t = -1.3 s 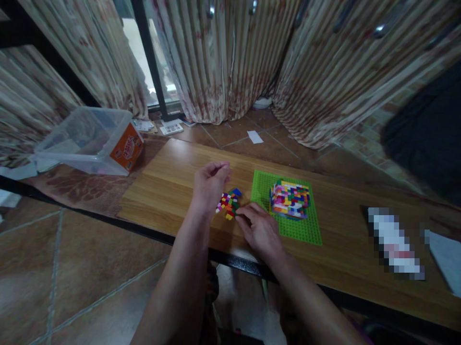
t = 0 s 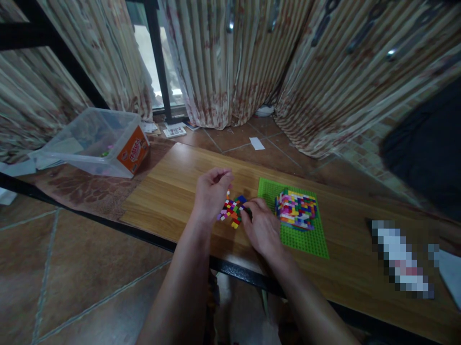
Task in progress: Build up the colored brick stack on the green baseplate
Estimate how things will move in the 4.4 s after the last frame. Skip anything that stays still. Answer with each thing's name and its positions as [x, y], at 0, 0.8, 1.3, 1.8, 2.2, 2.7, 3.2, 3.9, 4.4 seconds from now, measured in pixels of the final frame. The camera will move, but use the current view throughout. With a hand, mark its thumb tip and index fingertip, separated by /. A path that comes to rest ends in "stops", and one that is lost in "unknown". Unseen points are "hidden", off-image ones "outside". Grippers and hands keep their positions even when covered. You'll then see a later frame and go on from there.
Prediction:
small green, purple and white brick cluster: hidden [252, 199] [251, 198] [253, 199] [260, 202] [268, 202] [270, 202] [267, 202] [243, 191]
left hand: [233, 176]/[234, 175] [253, 200]/[258, 201] [253, 198]/[256, 196] [256, 201]/[257, 198] [265, 203]/[266, 201] [271, 204]/[272, 202] [279, 203]/[273, 201] [271, 202]/[269, 199] [244, 192]/[244, 187]
right hand: [244, 209]/[240, 207] [256, 207]/[250, 202] [251, 219]/[247, 220] [257, 210]/[259, 203] [272, 202]/[270, 198] [271, 203]/[274, 199] [272, 204]/[276, 199] [269, 201]/[270, 197] [244, 220]/[235, 220]

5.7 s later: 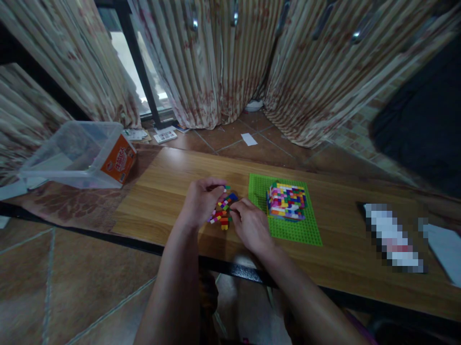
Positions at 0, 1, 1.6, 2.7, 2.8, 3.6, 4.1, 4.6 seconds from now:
small green, purple and white brick cluster: [227, 189] [242, 193] [246, 194] [251, 193] [252, 192] [247, 196] [230, 183] [231, 184]
left hand: [226, 190]/[229, 185] [246, 194]/[243, 191] [248, 196]/[247, 192] [252, 195]/[252, 191] [252, 194]/[253, 191] [251, 194]/[251, 193] [237, 178]/[230, 180] [234, 181]/[231, 180]
right hand: [234, 212]/[229, 213] [244, 197]/[247, 194] [248, 198]/[254, 184] [252, 195]/[255, 187] [253, 195]/[254, 188] [251, 197]/[249, 192] [240, 220]/[231, 216] [245, 222]/[234, 216]

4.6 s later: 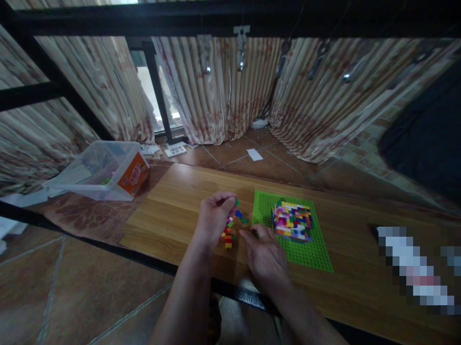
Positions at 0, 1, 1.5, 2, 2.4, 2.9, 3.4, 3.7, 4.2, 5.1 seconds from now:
small green, purple and white brick cluster: [237, 202] [237, 202] [237, 202] [236, 202] [237, 202] [236, 202] [237, 202] [237, 202] [237, 201] [268, 224]
left hand: [240, 199]/[237, 197] [241, 197]/[236, 197] [241, 198]/[237, 198] [242, 197]/[237, 197] [241, 197]/[236, 197] [242, 197]/[237, 198] [240, 197]/[236, 197] [241, 197]/[236, 197] [241, 197]/[237, 197] [272, 224]/[267, 218]
right hand: [250, 240]/[239, 233] [259, 248]/[245, 237] [257, 256]/[240, 243] [263, 248]/[247, 237] [264, 249]/[247, 238] [263, 252]/[247, 241] [262, 252]/[247, 241] [257, 254]/[241, 245] [256, 257]/[239, 247] [270, 230]/[264, 220]

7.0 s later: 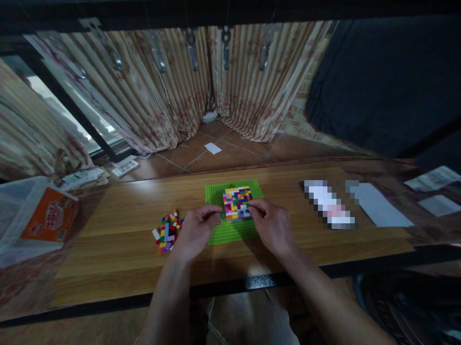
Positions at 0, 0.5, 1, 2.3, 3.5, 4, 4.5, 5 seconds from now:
left hand: [221, 215]/[225, 212] [220, 216]/[224, 212] [221, 215]/[223, 211] [222, 213]/[223, 211] [223, 216]/[226, 216] [226, 210]/[227, 206] [224, 206]/[228, 208] [225, 206]/[228, 210]

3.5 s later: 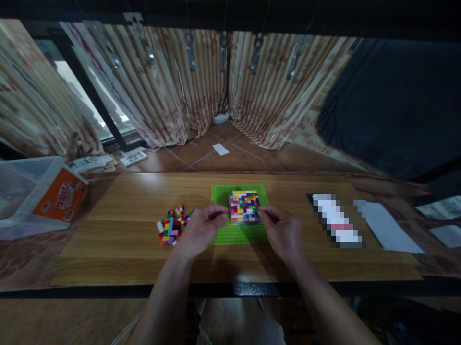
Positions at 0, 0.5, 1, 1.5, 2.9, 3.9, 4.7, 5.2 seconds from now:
small dark green brick: hidden hidden hidden hidden [201, 219] [239, 215] [257, 209] [258, 207]
left hand: [229, 217]/[232, 217] [233, 211]/[233, 208] [231, 207]/[234, 209] [232, 207]/[234, 211] [172, 190]/[174, 196] [201, 197]/[200, 199] [221, 209]/[222, 208] [224, 211]/[226, 206]
right hand: [261, 212]/[256, 213] [258, 210]/[257, 212] [257, 209]/[262, 209] [257, 208]/[261, 209] [207, 226]/[201, 220] [245, 222]/[237, 217] [259, 209]/[258, 209] [260, 207]/[259, 208]

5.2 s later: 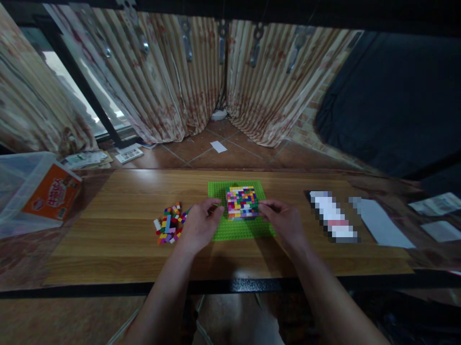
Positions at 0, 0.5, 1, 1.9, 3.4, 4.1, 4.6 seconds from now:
left hand: [222, 208]/[224, 204] [229, 205]/[230, 200] [228, 201]/[231, 201] [238, 201]/[237, 197] [232, 201]/[236, 198] [231, 199]/[234, 198] [240, 204]/[235, 197]
right hand: [258, 204]/[257, 205] [256, 203]/[259, 206] [261, 199]/[260, 205] [249, 201]/[251, 193] [255, 198]/[253, 196] [254, 196]/[251, 194] [245, 200]/[251, 191]

